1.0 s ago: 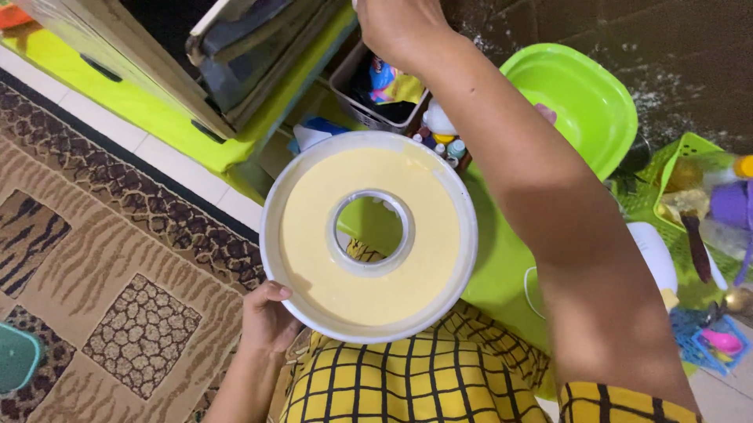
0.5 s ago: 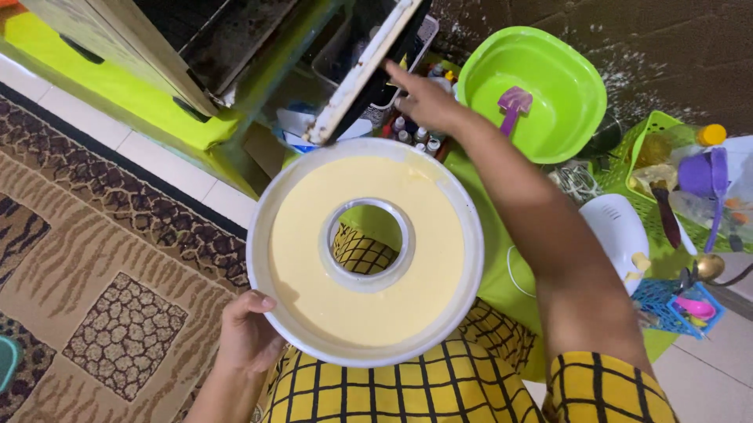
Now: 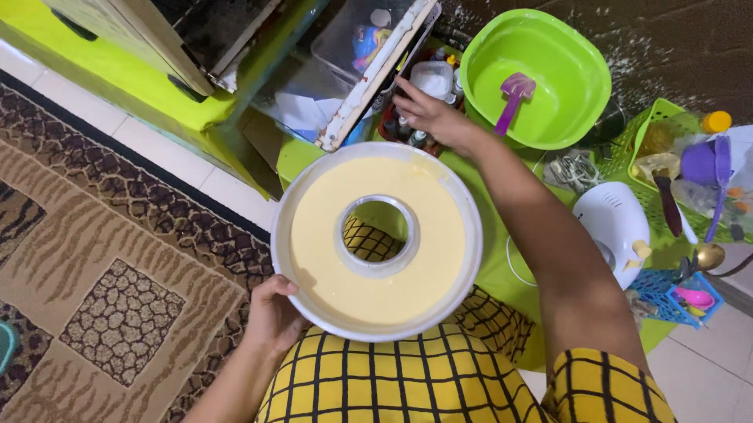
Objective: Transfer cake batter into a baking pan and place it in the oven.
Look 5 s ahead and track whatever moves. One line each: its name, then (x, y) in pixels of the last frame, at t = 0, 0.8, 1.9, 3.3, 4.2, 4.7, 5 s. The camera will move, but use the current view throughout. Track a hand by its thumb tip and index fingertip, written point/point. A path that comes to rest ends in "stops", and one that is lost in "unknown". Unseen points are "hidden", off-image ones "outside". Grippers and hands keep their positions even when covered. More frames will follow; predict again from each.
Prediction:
ring-shaped metal cake pan: (376, 241) (425, 243) outside outside outside outside outside
glass oven door: (329, 65) (319, 81) (319, 81) (319, 81) (319, 81) (327, 30) (320, 23)
left hand: (294, 291)/(302, 256) (331, 279)/(354, 253) outside outside outside outside outside
right hand: (408, 122)/(398, 78) (516, 277)/(502, 239) outside outside (381, 88)/(383, 69) (362, 93)/(369, 82) (357, 71)/(360, 63)

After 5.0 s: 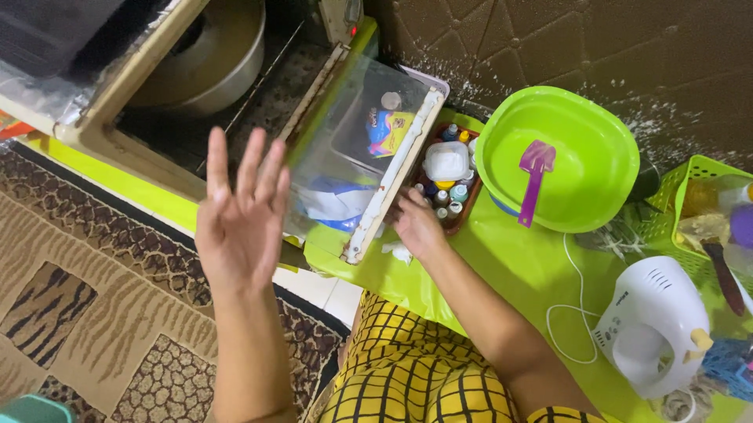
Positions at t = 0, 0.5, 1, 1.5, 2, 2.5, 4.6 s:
glass oven door: (359, 150) (343, 112) (279, 85) (247, 85) (228, 101) stops
left hand: (228, 186)/(218, 132) (260, 393)/(296, 323) (262, 288)/(272, 223) (281, 220)/(246, 163) (321, 231)/(313, 226) (310, 235)/(311, 236) (322, 233)/(317, 232)
right hand: (397, 194)/(400, 186) (385, 142)/(387, 127) (304, 52)/(325, 56) (254, 19)/(285, 26) (374, 76)/(375, 60) (366, 48)/(364, 22) (366, 30)/(373, 26)

